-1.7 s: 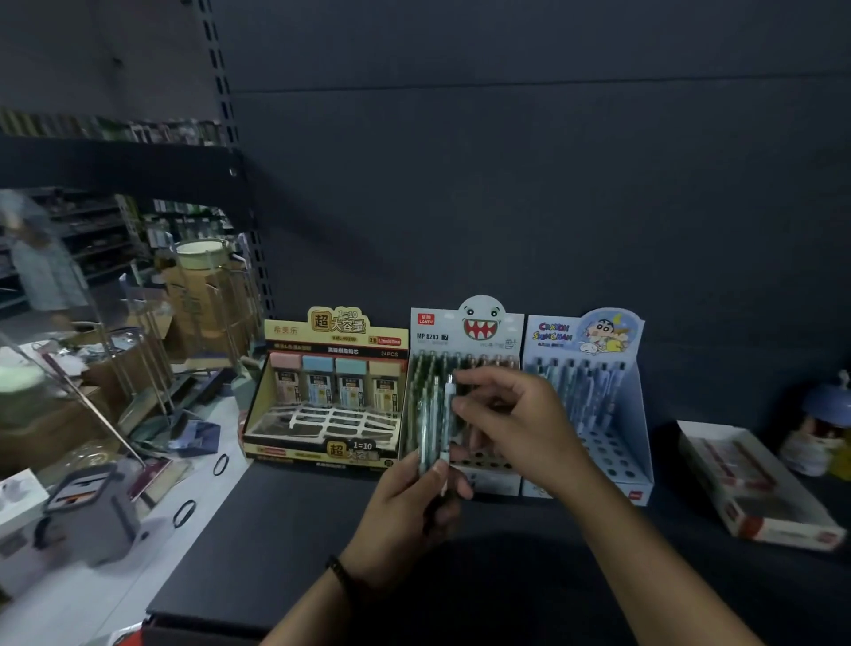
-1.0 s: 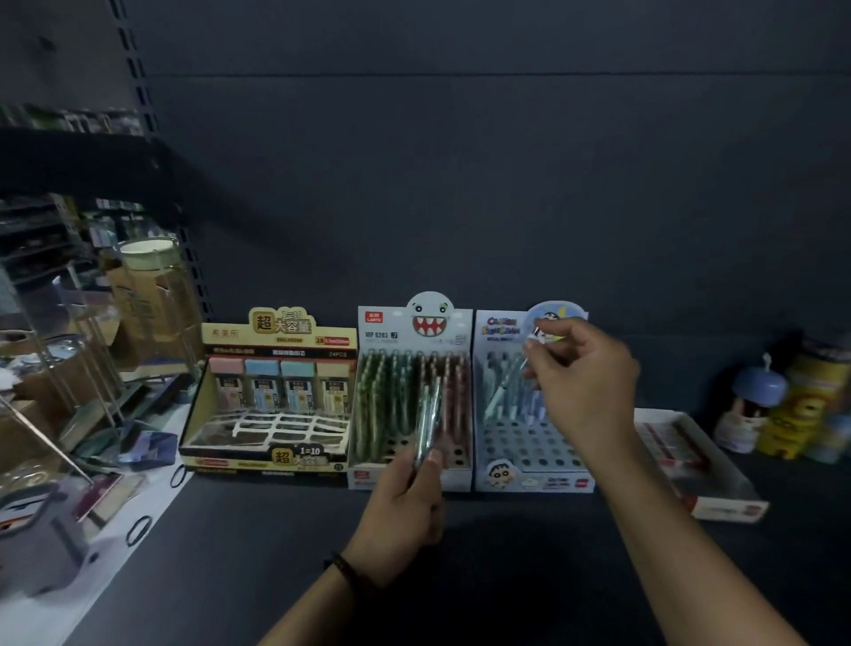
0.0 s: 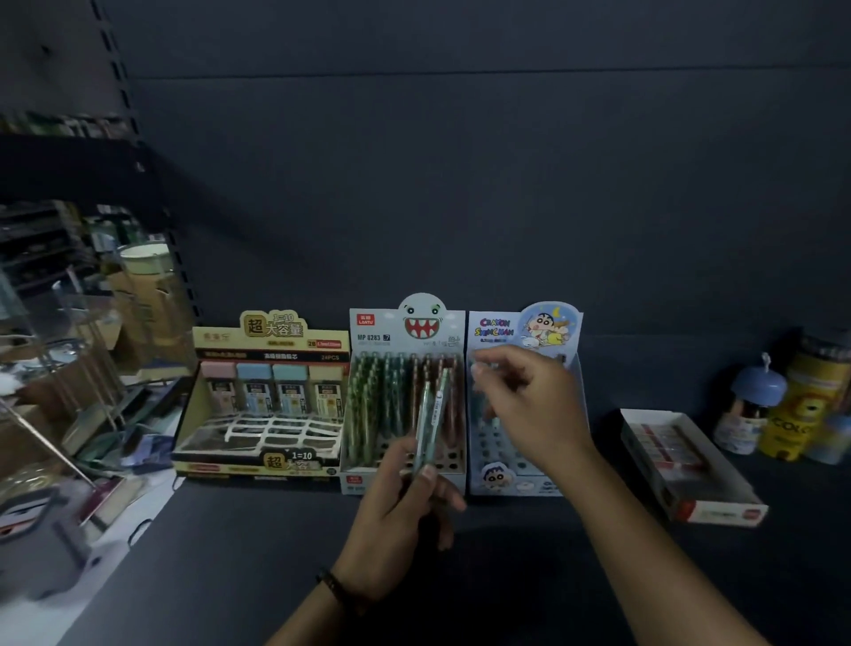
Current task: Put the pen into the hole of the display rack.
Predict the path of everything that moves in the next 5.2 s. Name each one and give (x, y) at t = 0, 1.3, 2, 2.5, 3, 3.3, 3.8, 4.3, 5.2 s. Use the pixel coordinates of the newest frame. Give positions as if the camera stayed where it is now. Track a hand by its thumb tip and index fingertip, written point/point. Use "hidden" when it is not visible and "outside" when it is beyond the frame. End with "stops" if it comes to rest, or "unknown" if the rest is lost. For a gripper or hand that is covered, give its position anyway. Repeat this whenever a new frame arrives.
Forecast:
translucent green pen: (437, 417) (379, 406) hidden hidden hidden hidden hidden hidden hidden
translucent green pen: (424, 428) (331, 424) (379, 396) (397, 401) (396, 411) hidden hidden hidden hidden
left hand: (429, 464)/(430, 452) (340, 454)/(345, 450) (369, 468)/(364, 441) (399, 506)/(403, 465) (397, 510)/(402, 488) (406, 520)/(414, 503) outside unknown
right hand: (478, 366)/(472, 356) (383, 382)/(378, 379) (392, 360)/(396, 337) (395, 370)/(399, 354) (399, 385)/(390, 363) (430, 435)/(425, 418) outside unknown

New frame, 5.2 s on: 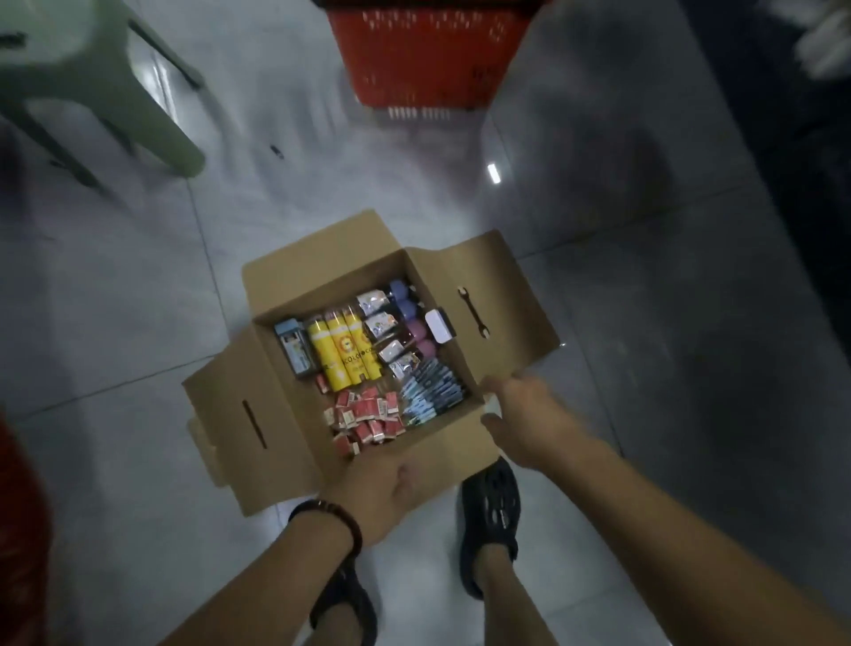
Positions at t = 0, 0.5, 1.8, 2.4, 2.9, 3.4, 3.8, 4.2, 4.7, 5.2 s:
left hand: (397, 484)/(405, 493) (439, 411)/(434, 398) (352, 407)/(364, 400) unknown
right hand: (486, 414)/(480, 390) (467, 367)/(468, 359) (375, 373)/(376, 363) unknown

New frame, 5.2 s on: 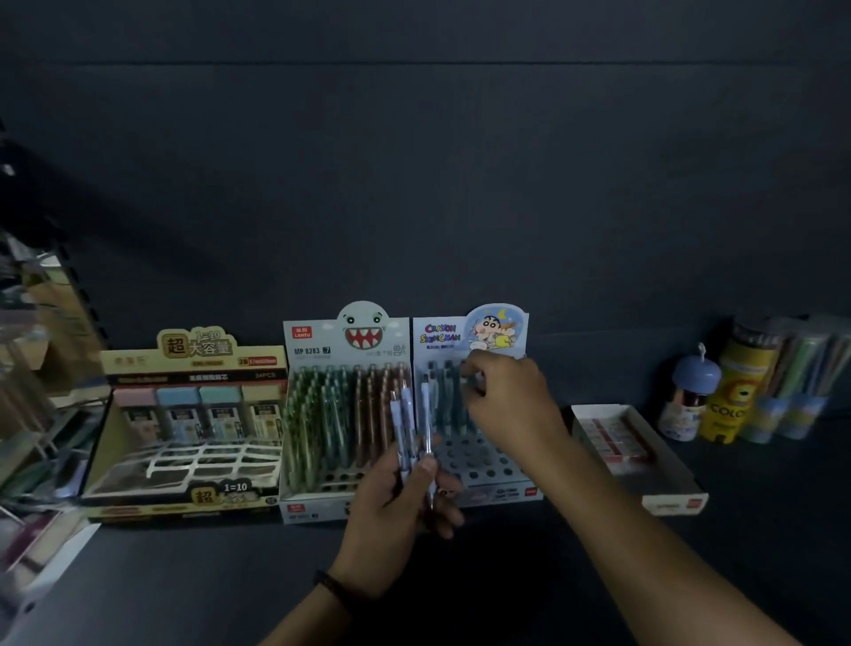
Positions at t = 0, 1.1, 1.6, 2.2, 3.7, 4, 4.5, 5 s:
periwinkle blue pen: (427, 429) (514, 384) (501, 394) hidden hidden hidden hidden hidden
periwinkle blue pen: (408, 429) (432, 429) (458, 423) (477, 419) (513, 400) hidden hidden hidden
periwinkle blue pen: (398, 437) (424, 436) (440, 430) (453, 427) (462, 420) (467, 416) (504, 390) (490, 397)
left hand: (429, 458)/(438, 443) (440, 448)/(460, 435) (463, 462)/(468, 450) (471, 464)/(476, 445) (467, 467)/(467, 459) (467, 466)/(461, 447) (470, 472)/(471, 453) (477, 509)/(497, 484)
right hand: (469, 379)/(462, 374) (524, 365)/(530, 330) (504, 380)/(501, 350) (486, 405)/(488, 371) (519, 377)/(511, 358) (498, 392)/(499, 359) (508, 375)/(513, 345) (490, 377)/(493, 362)

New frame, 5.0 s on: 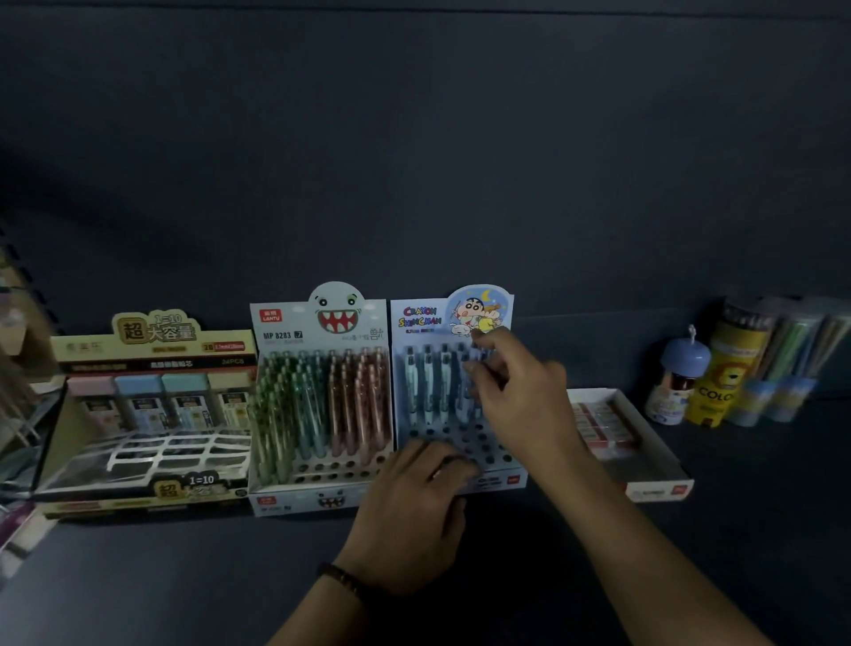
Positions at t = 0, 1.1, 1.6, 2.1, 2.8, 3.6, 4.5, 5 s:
left hand: (458, 498)/(479, 472) outside unknown
right hand: (473, 361)/(475, 346) outside unknown

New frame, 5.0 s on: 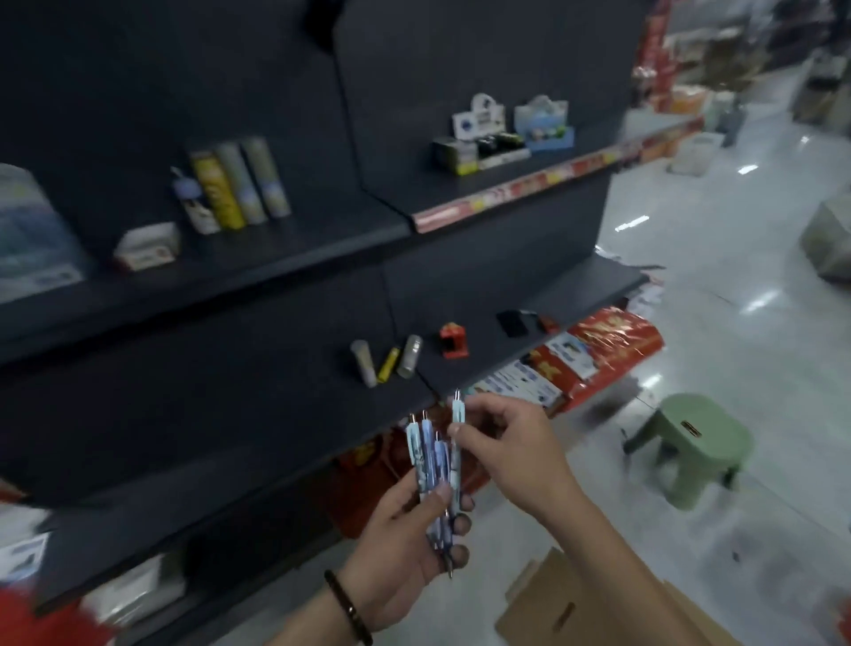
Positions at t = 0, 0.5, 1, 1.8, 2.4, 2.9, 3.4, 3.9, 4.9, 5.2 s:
mint pen: (456, 446) (88, 372) (20, 258) outside outside hidden hidden hidden hidden hidden
periwinkle blue pen: (443, 490) (79, 404) (6, 307) outside outside outside (11, 210) (15, 226) hidden hidden
periwinkle blue pen: (429, 469) (62, 391) outside outside outside outside outside outside (22, 217) (27, 224)
mint pen: (418, 466) (51, 398) outside outside outside outside outside outside outside outside
left hand: (456, 490)/(465, 468) (91, 414)/(94, 381) (14, 314)/(23, 300) outside outside outside outside outside outside outside
right hand: (450, 424)/(447, 410) (87, 349)/(75, 312) (26, 237)/(7, 211) outside outside outside (10, 196)/(6, 175) (14, 211)/(7, 203) (15, 199)/(15, 184) (22, 207)/(25, 205)

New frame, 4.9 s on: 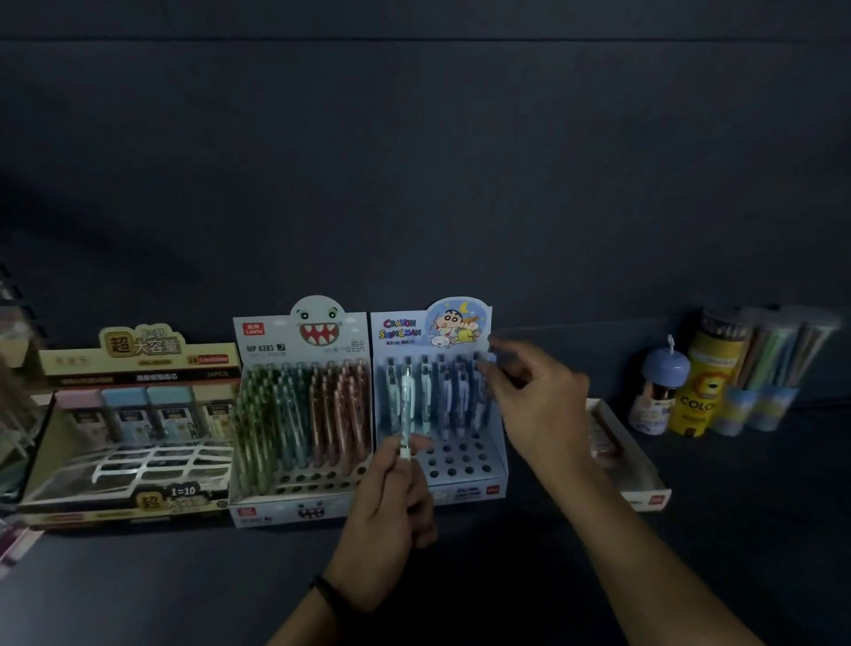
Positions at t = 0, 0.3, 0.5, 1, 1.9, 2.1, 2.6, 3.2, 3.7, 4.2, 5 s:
mint pen: (406, 416) (392, 415) (406, 413) (417, 387) (404, 410) hidden hidden hidden hidden hidden hidden
left hand: (401, 450)/(433, 448) (406, 448)/(410, 445) (404, 449)/(412, 453) (396, 450)/(396, 439) (408, 495)/(419, 485) (430, 490)/(428, 490) outside unknown
right hand: (485, 362)/(490, 338) (481, 373)/(479, 365) (478, 365)/(478, 348) (426, 360)/(429, 322) (416, 393)/(412, 348) (485, 440)/(479, 424) outside unknown

